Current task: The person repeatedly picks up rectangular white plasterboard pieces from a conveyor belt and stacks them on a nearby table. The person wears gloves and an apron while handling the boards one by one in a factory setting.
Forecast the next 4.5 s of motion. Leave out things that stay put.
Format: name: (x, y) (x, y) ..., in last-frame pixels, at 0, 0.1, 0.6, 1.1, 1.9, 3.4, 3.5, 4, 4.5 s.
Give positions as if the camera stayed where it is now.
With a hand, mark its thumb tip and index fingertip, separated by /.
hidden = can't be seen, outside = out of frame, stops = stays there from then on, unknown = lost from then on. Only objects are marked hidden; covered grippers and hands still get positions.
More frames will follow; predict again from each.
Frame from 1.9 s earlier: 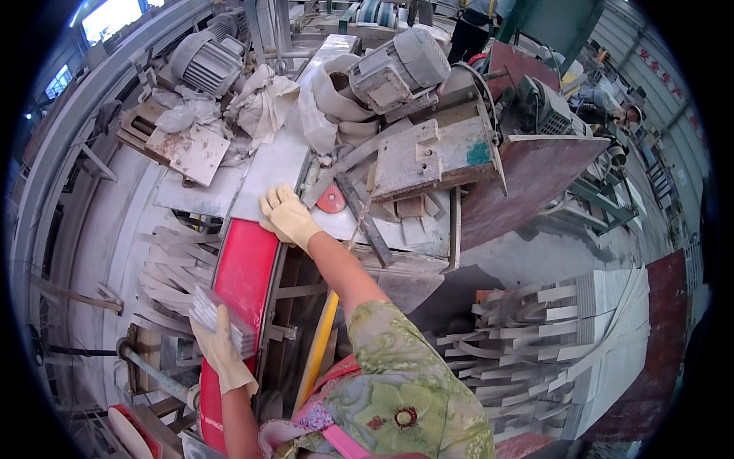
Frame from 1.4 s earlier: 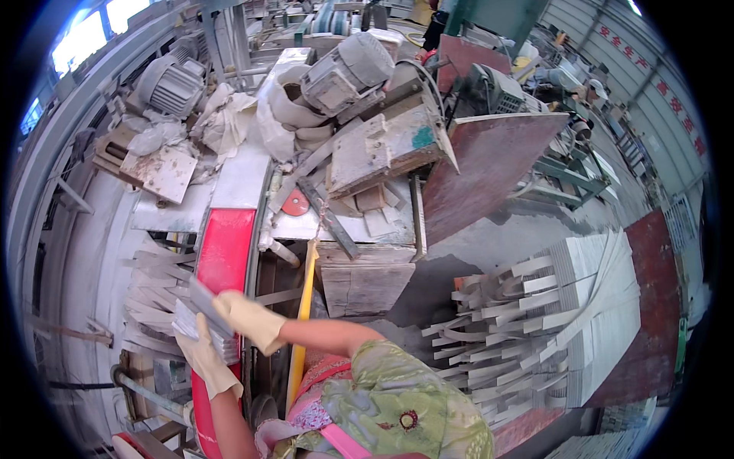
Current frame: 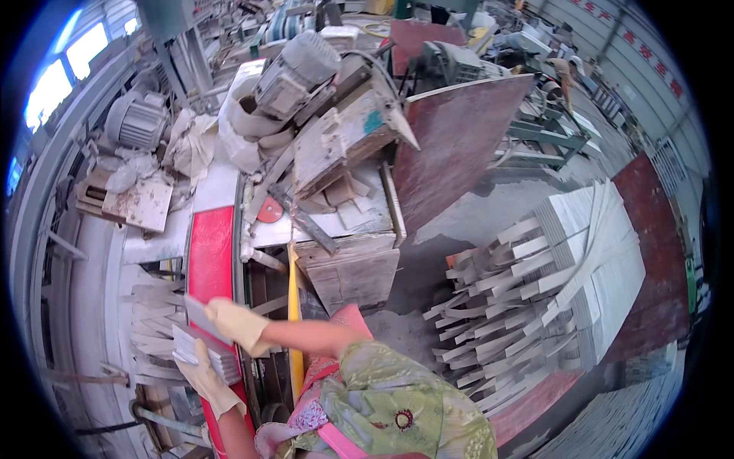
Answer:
stack of white rectangular tiles: (206, 353) (199, 355) (203, 353) (201, 349) (215, 389) (213, 397) (215, 397) (217, 400) (218, 392)
left hand: (197, 343)/(181, 343) (194, 346)/(183, 342) (187, 326)/(187, 322) (210, 335)/(182, 331) (229, 406)/(185, 376) (224, 407)/(173, 390) (230, 404)/(176, 378) (234, 399)/(200, 380) (233, 395)/(198, 380)
right hand: (210, 313)/(212, 315) (202, 354)/(203, 352) (223, 367)/(223, 339) (215, 369)/(215, 349) (204, 369)/(191, 351) (202, 380)/(192, 362) (201, 380)/(191, 362) (201, 376)/(192, 360) (353, 345)/(349, 330)

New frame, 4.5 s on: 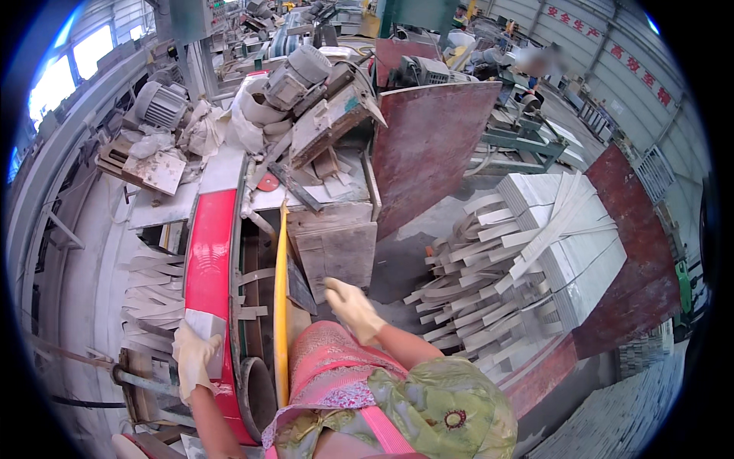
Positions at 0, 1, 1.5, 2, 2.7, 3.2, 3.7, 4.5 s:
stack of white rectangular tiles: (204, 340) (200, 344) (198, 347) (314, 319) (497, 380) (487, 366) (487, 365) (492, 363)
left hand: (218, 342)/(187, 327) (218, 335)/(200, 320) (209, 348)/(193, 332) (337, 335)/(321, 293) (492, 381)/(510, 374) (488, 364)/(499, 365) (478, 368)/(502, 359) (457, 386)/(454, 382)
right hand: (333, 292)/(330, 282) (440, 402)/(437, 403) (432, 414)/(431, 416) (460, 424)/(457, 424) outside outside (460, 442)/(453, 442) (497, 378)/(504, 369)

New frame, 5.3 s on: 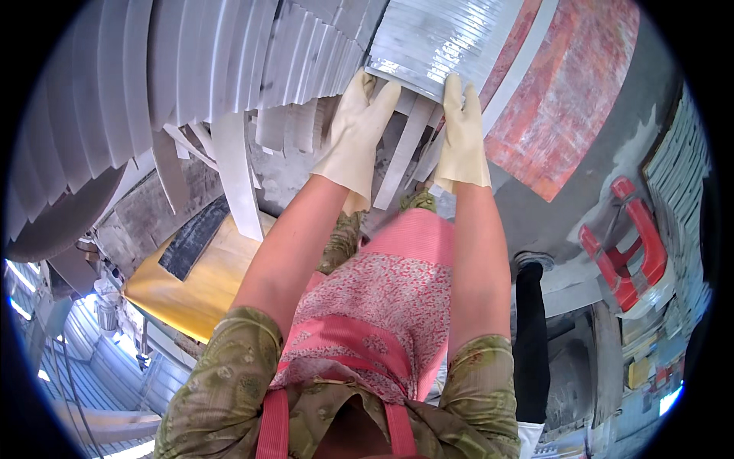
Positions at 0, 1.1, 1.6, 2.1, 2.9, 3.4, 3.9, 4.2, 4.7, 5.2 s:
stack of white rectangular tiles: (407, 78) (423, 85) (421, 82) (430, 98) (418, 103) (411, 97) (412, 93) (415, 98) stops
left hand: (397, 84)/(384, 67) (415, 87)/(376, 67) (419, 77)/(375, 62) (420, 95)/(391, 75) (389, 93)/(365, 97) (402, 112)/(410, 113) (390, 108)/(395, 116) (378, 119)/(382, 124) (278, 245)/(273, 238) (262, 254)/(261, 242)
right hand: (453, 109)/(444, 74) (473, 90)/(466, 85) (457, 112)/(470, 87) (472, 128)/(482, 103) (466, 99)/(438, 105) (437, 105)/(442, 110) (427, 112)/(449, 101) (485, 176)/(485, 169) (520, 173)/(507, 165) (457, 115)/(464, 91)

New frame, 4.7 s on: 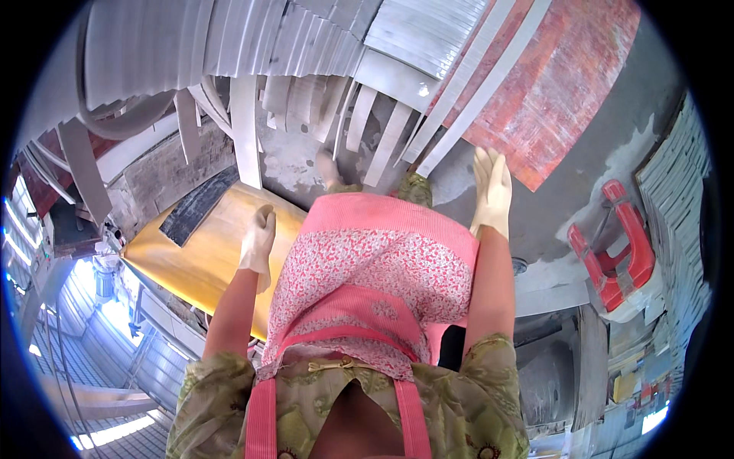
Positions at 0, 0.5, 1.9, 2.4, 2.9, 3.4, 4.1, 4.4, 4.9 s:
left hand: (271, 213)/(268, 208) (256, 221)/(256, 211) (196, 289)/(203, 289) (193, 284)/(190, 285) (179, 284)/(180, 282) (172, 259)/(172, 259) (182, 273)/(183, 274) (189, 283)/(191, 283) (193, 287)/(191, 288)
right hand: (502, 158)/(492, 152) (444, 102)/(453, 80) (358, 143)/(350, 141) (343, 145)/(333, 148) (343, 153)/(340, 147) (350, 172)/(353, 165) (358, 169)/(369, 163) (354, 176)/(368, 169) (356, 147)/(375, 137)

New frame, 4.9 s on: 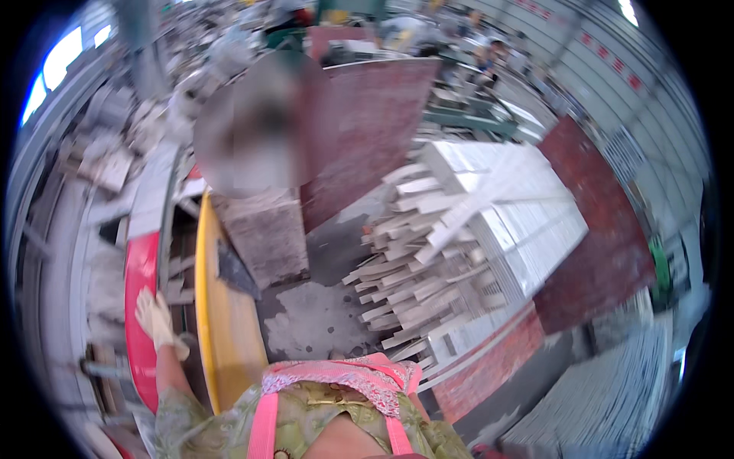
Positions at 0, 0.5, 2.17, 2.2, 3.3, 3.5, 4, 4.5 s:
stack of white rectangular tiles: (145, 224) (145, 224) (148, 238) (147, 238) (139, 220) (144, 225) (142, 217) (144, 208)
left hand: (157, 294)/(144, 288) (162, 294)/(149, 288) (148, 274)/(142, 274) (145, 263)/(140, 265) (149, 220)/(145, 229) (147, 217)/(146, 236) (153, 212)/(144, 224) (152, 203)/(147, 222)
right hand: (394, 361)/(398, 363) (386, 340)/(392, 338) (162, 248)/(155, 225) (161, 248)/(154, 227) (145, 208)/(149, 217) (157, 211)/(157, 191) (151, 190)/(155, 199) (168, 196)/(161, 179)

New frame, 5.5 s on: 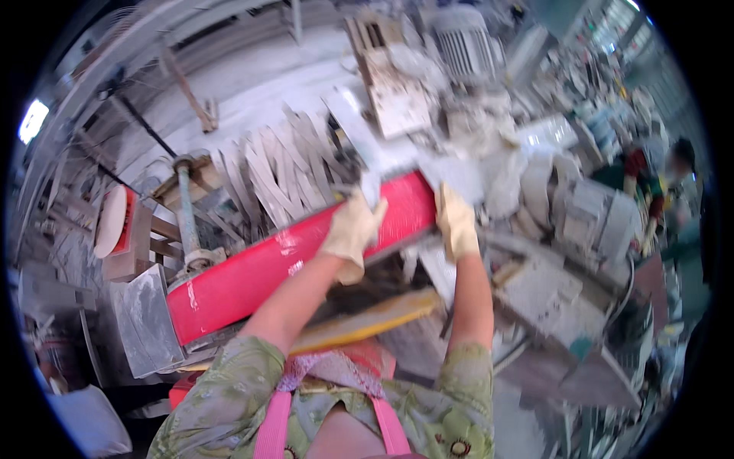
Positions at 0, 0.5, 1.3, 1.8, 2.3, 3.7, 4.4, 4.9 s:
stack of white rectangular tiles: (369, 197) (367, 199) (370, 199) (375, 197) (300, 243) (274, 247) (278, 246) (285, 245)
white rectangular tile: hidden (455, 180) (395, 206) hidden hidden hidden hidden hidden
left hand: (383, 200)/(355, 195) (388, 200)/(351, 197) (384, 200)/(355, 199) (391, 209)/(361, 189) (301, 264)/(303, 221) (276, 271)/(260, 227) (278, 275)/(261, 242) (287, 258)/(275, 228)
right hand: (436, 199)/(442, 190) (407, 200)/(404, 196) (413, 205)/(402, 221) (364, 228)/(383, 213) (266, 284)/(277, 266) (300, 233)/(298, 220) (289, 234)/(291, 220) (306, 236)/(327, 220)

